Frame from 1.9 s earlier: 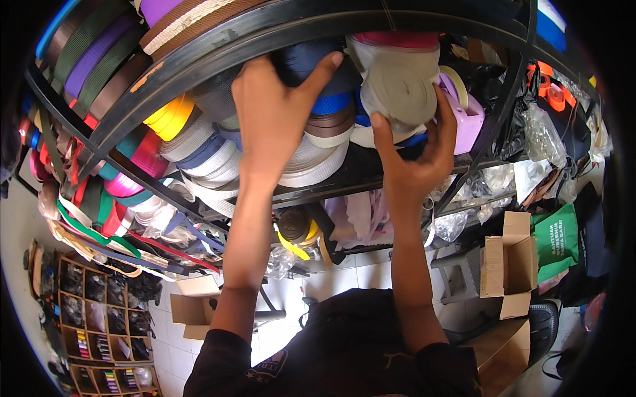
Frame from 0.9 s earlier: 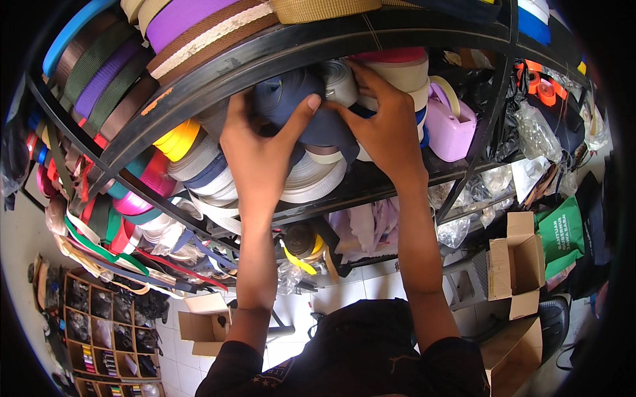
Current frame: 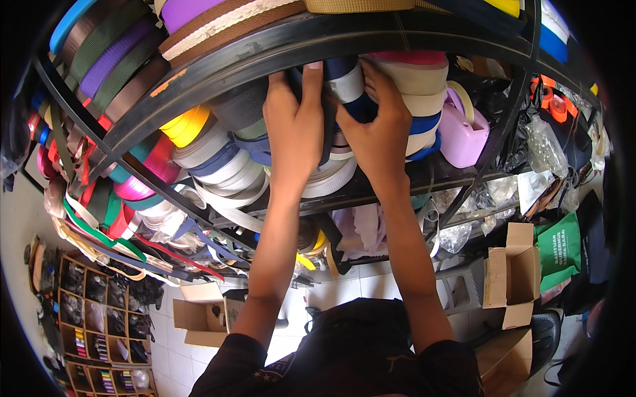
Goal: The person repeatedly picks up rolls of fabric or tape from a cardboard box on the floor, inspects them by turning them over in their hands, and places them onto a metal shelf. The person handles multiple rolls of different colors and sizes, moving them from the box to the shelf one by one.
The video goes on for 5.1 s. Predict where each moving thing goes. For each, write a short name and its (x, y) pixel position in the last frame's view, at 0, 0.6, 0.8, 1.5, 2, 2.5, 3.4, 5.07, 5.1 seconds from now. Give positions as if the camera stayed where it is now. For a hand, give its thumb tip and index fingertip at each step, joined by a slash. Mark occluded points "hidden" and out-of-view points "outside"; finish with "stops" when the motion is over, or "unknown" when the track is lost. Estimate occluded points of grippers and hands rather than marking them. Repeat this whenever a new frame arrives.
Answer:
silver-grey webbing roll: (346, 83) (346, 83) (341, 84) (327, 88) stops
left hand: (321, 60)/(304, 56) (332, 72)/(306, 62) (330, 72)/(303, 64) (327, 104)/(283, 75) (272, 235)/(282, 234) (236, 322)/(248, 326) (242, 313)/(238, 306) (228, 332)/(220, 312) (230, 333)/(221, 312)
right hand: (338, 96)/(360, 62) (323, 96)/(360, 65) (318, 100)/(357, 63) (327, 101)/(358, 63) (377, 180)/(393, 172) (281, 313)/(277, 311) (336, 355)/(339, 350) (231, 315)/(235, 314) (233, 314)/(237, 314)

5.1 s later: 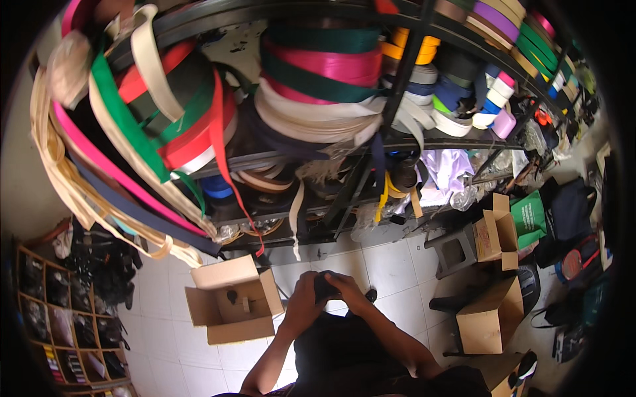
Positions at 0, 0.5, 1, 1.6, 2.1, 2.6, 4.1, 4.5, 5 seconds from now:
dark green webbing roll: (325, 285) (381, 271) (439, 255) (491, 165) (481, 135) stops
small navy webbing roll: (320, 290) (369, 272) (415, 257) (440, 233) (422, 237) (426, 231) (464, 232) (466, 233) (473, 214)
left hand: (331, 300)/(318, 276) (387, 280)/(369, 263) (426, 258)/(417, 250) (454, 239)/(445, 231) (435, 243)/(428, 236) (440, 233)/(430, 226) (470, 234)/(459, 233) (472, 234)/(460, 234) (480, 217)/(468, 214)
right hand: (329, 276)/(321, 279) (379, 267)/(370, 266) (433, 253)/(429, 249) (483, 176)/(486, 157) (471, 143)/(487, 134) (473, 151)/(493, 136) (468, 225)/(462, 220) (469, 225)/(463, 221) (479, 214)/(474, 204)

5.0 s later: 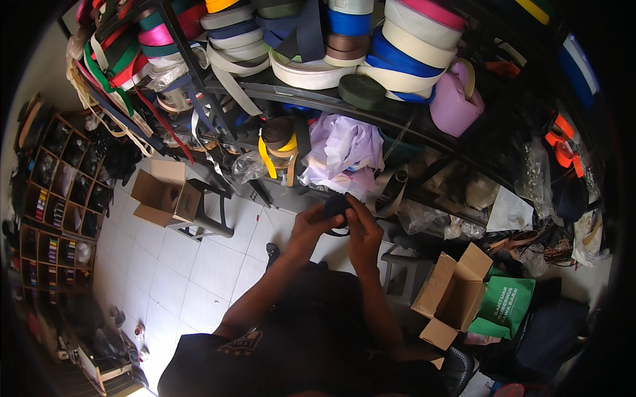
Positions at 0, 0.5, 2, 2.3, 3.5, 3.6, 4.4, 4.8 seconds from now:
small navy webbing roll: (336, 207) (353, 176) (370, 77) (369, 71) hidden hidden hidden hidden
left hand: (340, 217)/(339, 208) (351, 179)/(354, 173) (382, 123)/(348, 81) (379, 117)/(350, 80) (225, 245)/(228, 241) (204, 260)/(207, 257) (172, 242)/(173, 234) (173, 215)/(174, 211)
right hand: (347, 214)/(348, 198) (357, 193)/(373, 174) (363, 90)/(390, 72) (366, 89)/(392, 72) (236, 238)/(234, 233) (217, 259)/(215, 255) (191, 242)/(195, 238) (190, 229)/(196, 225)

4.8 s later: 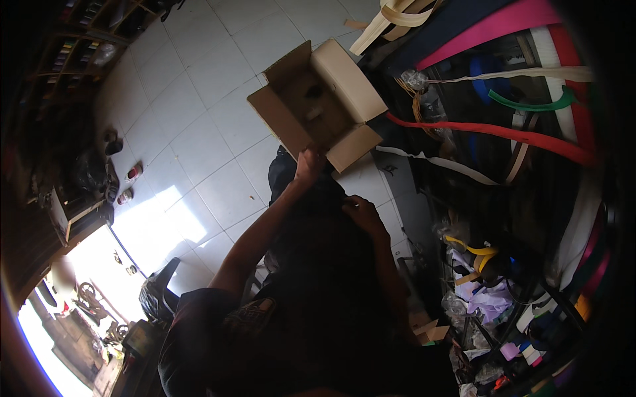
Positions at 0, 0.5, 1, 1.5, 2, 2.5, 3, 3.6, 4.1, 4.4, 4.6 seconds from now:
off-white webbing roll: hidden hidden hidden (344, 139) (373, 236) (386, 324) (438, 326) (484, 361) (483, 366) (480, 365) (479, 370)
left hand: (320, 155)/(324, 148) (326, 118)/(322, 108) (321, 111)/(319, 108) (349, 130)/(352, 132) (365, 237)/(383, 219) (375, 323)/(395, 315) (431, 329)/(449, 319) (485, 360)/(495, 357) (484, 364)/(492, 361) (485, 367)/(490, 372) (478, 372)/(480, 377)
right hand: (344, 207)/(347, 199) (333, 239)/(336, 239) (319, 240)/(321, 240) (333, 210)/(346, 205) (358, 231)/(390, 236) (375, 325)/(393, 324) (429, 325)/(443, 327) (479, 359)/(485, 364) (477, 367)/(486, 366) stops

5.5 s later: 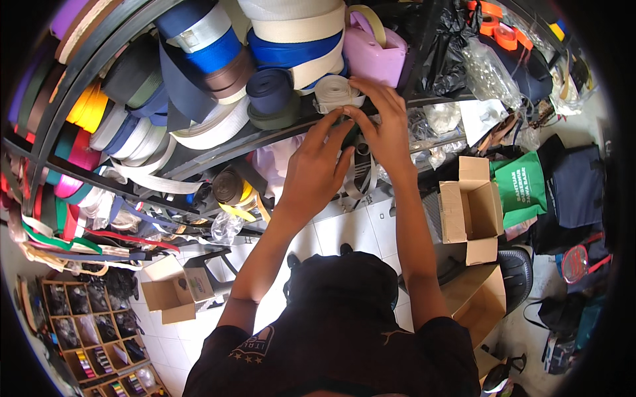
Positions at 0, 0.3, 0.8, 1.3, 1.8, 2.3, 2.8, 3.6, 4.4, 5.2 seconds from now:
small dark brown webbing roll: (182, 284) (182, 284) (182, 284) (182, 284) (182, 284) (182, 284) (178, 284) (170, 285) (233, 324) (279, 291)
left hand: (353, 153)/(353, 123) (358, 163)/(357, 138) (289, 265)/(287, 257) (245, 336)/(242, 332) (219, 334)/(218, 330) (190, 307)/(189, 304) (198, 277)/(198, 276) (177, 288)/(171, 279) (235, 331)/(228, 316) (279, 297)/(278, 280)
right hand: (351, 107)/(358, 82) (359, 106)/(373, 86) (317, 205)/(322, 202) (270, 306)/(268, 302) (275, 305)/(276, 300) (267, 296)/(269, 292) (289, 331)/(294, 329) (205, 302)/(207, 295) (238, 333)/(246, 316) (283, 292)/(302, 276)

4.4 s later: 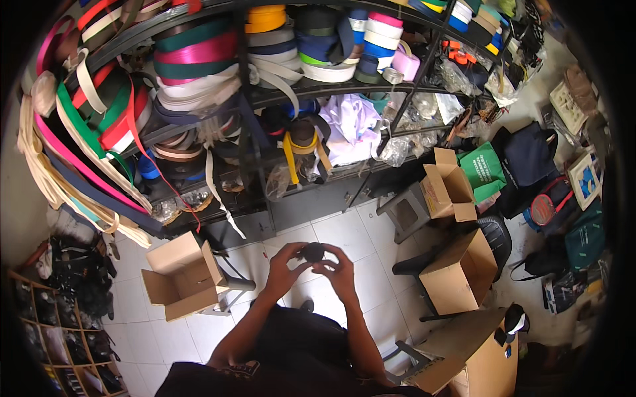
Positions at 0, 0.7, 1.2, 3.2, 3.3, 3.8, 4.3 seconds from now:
small dark brown webbing roll: (313, 252) (373, 186) (406, 89) hidden hidden hidden hidden
wide dark brown webbing roll: (302, 133) (302, 133) (302, 133) (307, 131) (308, 132) (319, 133) (324, 159)
left hand: (311, 265)/(306, 245) (367, 201)/(369, 180) (396, 123)/(395, 94) (312, 141)/(289, 135) (313, 141)/(290, 133) (325, 149)/(306, 132) (333, 173)/(314, 155)
right hand: (313, 268)/(321, 246) (365, 202)/(380, 184) (399, 107)/(414, 96) (322, 135)/(322, 122) (318, 135)/(319, 123) (324, 133)/(325, 118) (326, 162)/(323, 151)

